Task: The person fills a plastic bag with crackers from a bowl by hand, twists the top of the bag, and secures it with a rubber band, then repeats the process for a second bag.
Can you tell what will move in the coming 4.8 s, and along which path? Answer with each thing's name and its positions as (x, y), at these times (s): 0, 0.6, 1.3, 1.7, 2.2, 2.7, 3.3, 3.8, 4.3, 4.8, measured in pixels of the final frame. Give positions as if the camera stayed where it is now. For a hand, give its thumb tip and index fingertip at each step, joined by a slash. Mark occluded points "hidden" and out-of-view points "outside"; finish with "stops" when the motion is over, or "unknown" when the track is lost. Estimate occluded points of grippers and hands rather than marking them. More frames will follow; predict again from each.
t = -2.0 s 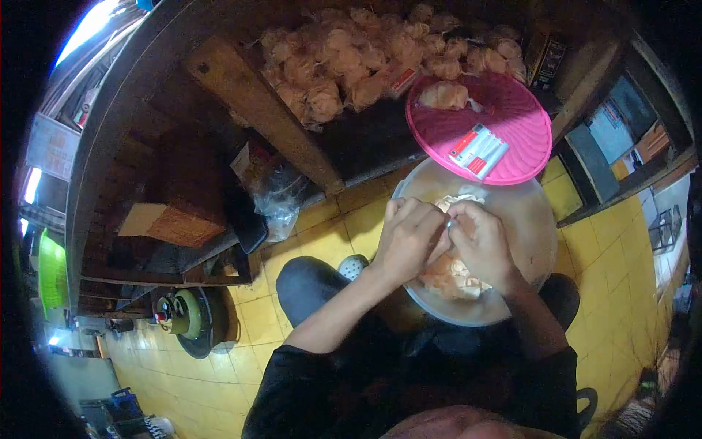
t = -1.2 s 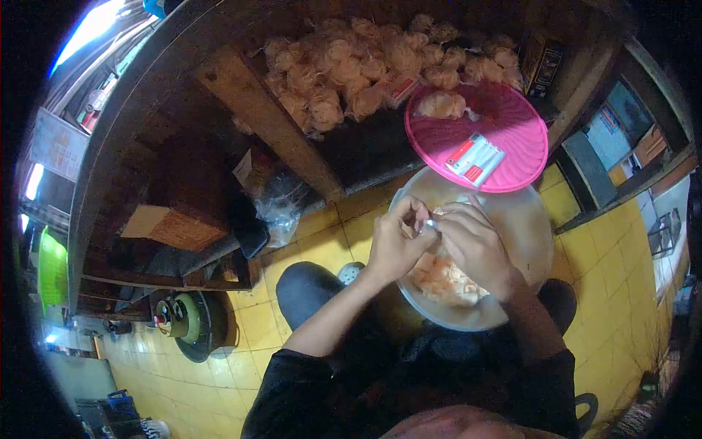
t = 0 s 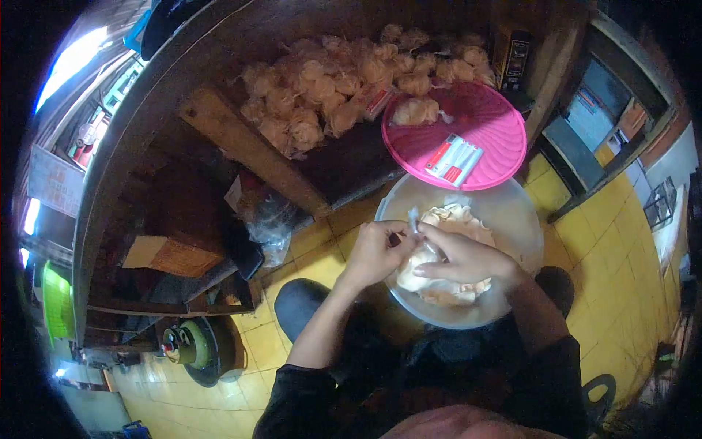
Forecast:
pack of plastic bags with red label: (453, 160) (453, 160) (440, 176) (437, 175) (442, 171) (451, 169) (450, 167) (447, 158) stops
clear plastic cracker bag: hidden hidden hidden hidden hidden hidden (450, 185) (458, 205) (405, 209) (400, 199)
left hand: (416, 237)/(415, 235) (388, 206)/(383, 200) (427, 199)/(428, 183) (432, 198)/(436, 190) (440, 190)/(437, 184) (448, 191)/(448, 183) (430, 185)/(431, 170) (413, 175)/(418, 166) (379, 203)/(381, 196) (425, 234)/(417, 229)
right hand: (418, 269)/(413, 232) (464, 182)/(461, 173) (458, 175)/(456, 173) (459, 196)/(447, 185) (455, 193)/(451, 186) (463, 196)/(463, 191) (466, 194)/(465, 192) (480, 175)/(479, 163) (436, 229)/(429, 211) (424, 215)/(428, 206)

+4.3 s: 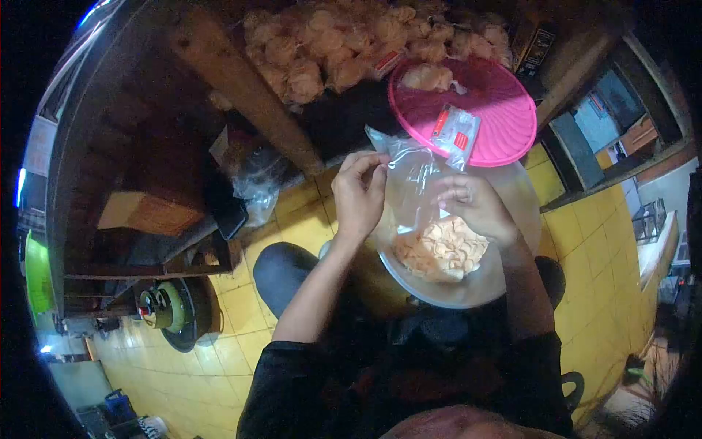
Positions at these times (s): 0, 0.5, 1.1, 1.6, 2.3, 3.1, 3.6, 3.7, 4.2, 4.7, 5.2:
clear plastic cracker bag: (409, 176) (405, 164) (363, 165) (348, 179) (381, 180) (409, 192) (427, 202) (426, 202) (421, 208) (409, 198) (409, 198)
left hand: (382, 165)/(385, 158) (428, 205)/(420, 198) (388, 182)/(383, 165) (387, 185)/(394, 186) (397, 186)/(409, 183) (427, 194)/(422, 165) (438, 208)/(438, 173) (440, 216)/(445, 178) (434, 206)/(433, 183) (390, 177)/(401, 167) (393, 183)/(401, 178)
right hand: (440, 201)/(433, 181) (430, 184)/(433, 176) (415, 215)/(412, 190) (417, 262)/(416, 250) (449, 193)/(434, 180) (448, 181)/(436, 171) (435, 195)/(438, 181) (442, 188)/(447, 173) (445, 203)/(436, 187) (432, 218)/(430, 199) (427, 269)/(424, 259)

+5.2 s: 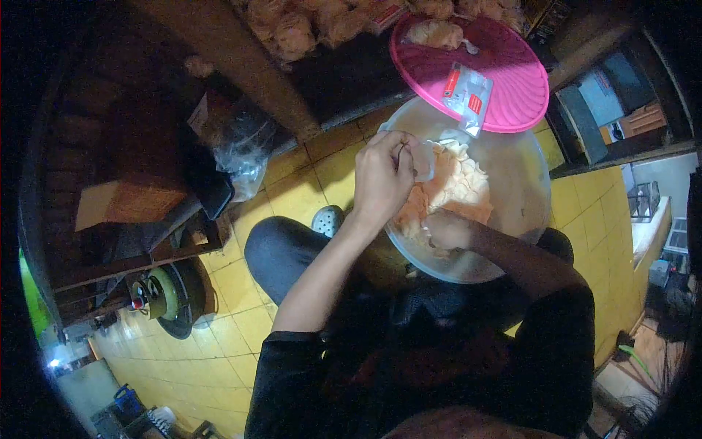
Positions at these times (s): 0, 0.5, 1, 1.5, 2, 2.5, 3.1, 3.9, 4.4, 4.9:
clear plastic cracker bag: (420, 165) (430, 164) (424, 190) (426, 193) (428, 196) (415, 173) (420, 173) (440, 195) (434, 203) (441, 185)
handful of crackers: hidden (473, 146) (434, 159) (443, 165) hidden hidden hidden hidden hidden hidden
left hand: (402, 147)/(410, 142) (426, 149)/(418, 136) (425, 165)/(421, 138) (423, 163)/(430, 144) (422, 159)/(428, 145) (397, 146)/(410, 149) (403, 148)/(418, 148) (446, 170)/(439, 149) (442, 165)/(438, 150) (443, 180)/(446, 143)
right hand: (432, 238)/(428, 228) (459, 154)/(453, 140) (446, 177)/(435, 144) (450, 172)/(442, 140) (441, 173)/(433, 152) (434, 245)/(422, 238) (421, 224)/(421, 231) (452, 171)/(453, 128) (452, 166)/(455, 134) (450, 170)/(445, 148)

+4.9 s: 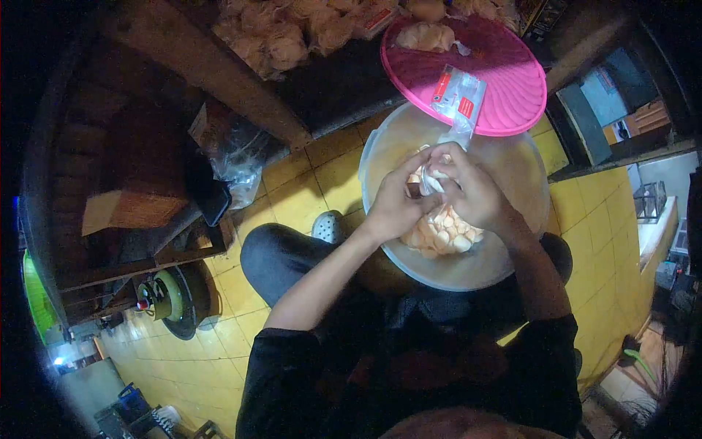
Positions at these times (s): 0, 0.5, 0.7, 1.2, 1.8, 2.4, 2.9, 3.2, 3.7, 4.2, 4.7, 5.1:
clear plastic cracker bag: (430, 192) (429, 192) (423, 187) (430, 222) (457, 185) (379, 132) (396, 118) (434, 205) (434, 208) (431, 224) (440, 192) (428, 194)
left hand: (432, 187)/(436, 149) (411, 172)/(418, 147) (408, 167)/(414, 146) (450, 191)/(454, 197) (442, 188)/(421, 174) (401, 148)/(412, 162) (410, 152)/(424, 160) (420, 178)/(412, 181) (435, 178)/(433, 172) (429, 184)/(432, 170) (434, 171)/(431, 159) (431, 182)/(428, 169)
right hand: (440, 176)/(434, 154) (448, 173)/(440, 153) (438, 181)/(431, 161) (448, 156)/(442, 156) (462, 135)/(442, 146) (428, 177)/(440, 174) (445, 150)/(445, 150) (430, 181)/(428, 171) (436, 161)/(434, 152) (441, 185)/(439, 176) (444, 162)/(444, 149) (441, 176)/(442, 169)

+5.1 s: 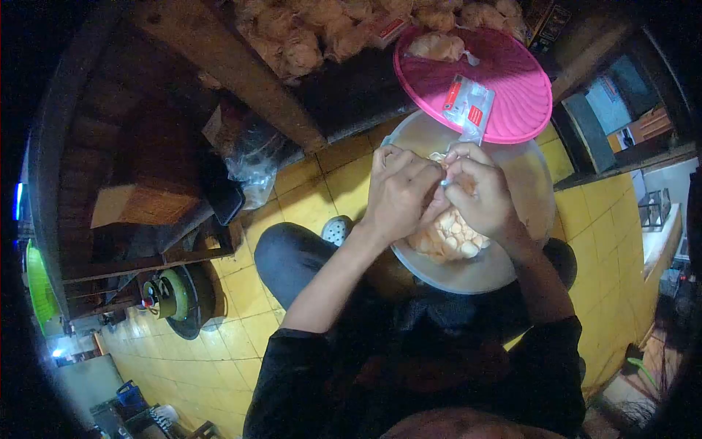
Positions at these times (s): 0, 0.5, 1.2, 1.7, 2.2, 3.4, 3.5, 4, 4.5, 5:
clear plastic cracker bag: (440, 198) (441, 187) (447, 194) (452, 243) outside hidden hidden hidden hidden hidden
clear plastic cracker bag: hidden hidden hidden hidden hidden (487, 136) (506, 154) (473, 193) (426, 199) (432, 161)
left hand: (442, 186)/(440, 173) (432, 171)/(427, 168) (444, 172)/(450, 161) (456, 214)/(453, 211) (438, 126)/(449, 118) (446, 141)/(452, 123) (449, 141)/(455, 122) (457, 151)/(457, 154) (440, 162)/(440, 165) (416, 164)/(411, 146)
right hand: (452, 180)/(452, 174) (452, 173)/(446, 160) (456, 174)/(452, 173) (477, 180)/(468, 186) (480, 153)/(494, 139) (506, 135)/(510, 133) (534, 131)/(529, 129) (481, 147)/(477, 141) (444, 174)/(445, 169) (438, 174)/(437, 162)

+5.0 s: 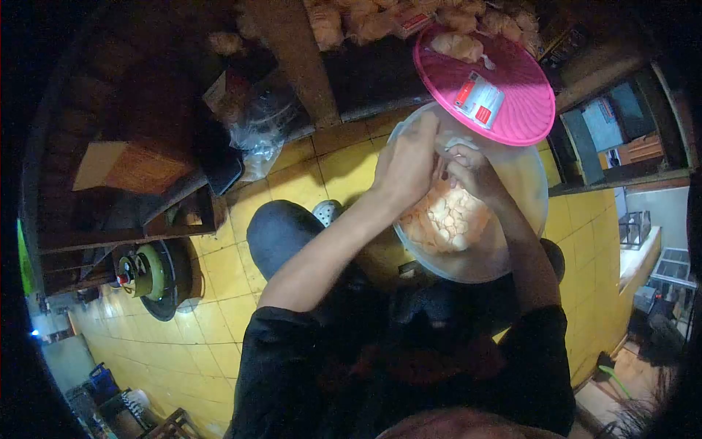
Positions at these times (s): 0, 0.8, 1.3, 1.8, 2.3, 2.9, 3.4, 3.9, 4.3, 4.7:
clear plastic cracker bag: (444, 151) (442, 145) (442, 159) (458, 186) (445, 176) (453, 183) (451, 186) (429, 148) (436, 146) (435, 149)
handful of crackers: hidden (428, 231) (479, 167) (469, 156) (462, 158) (476, 159) (457, 168) hidden hidden hidden
left hand: (433, 151)/(432, 133) (428, 136)/(432, 130) (424, 142)/(438, 137) (464, 170)/(465, 137) (451, 159)/(453, 136) (458, 178)/(460, 149) (454, 181)/(464, 154) (415, 133)/(423, 124) (419, 130)/(426, 121) (422, 142)/(431, 123)
right hand: (445, 165)/(444, 153) (424, 237)/(423, 222) (480, 174)/(468, 152) (471, 159)/(477, 131) (471, 169)/(467, 145) (462, 168)/(467, 143) (454, 175)/(454, 139) (426, 187)/(426, 163) (408, 216)/(411, 203) (460, 183)/(451, 157)

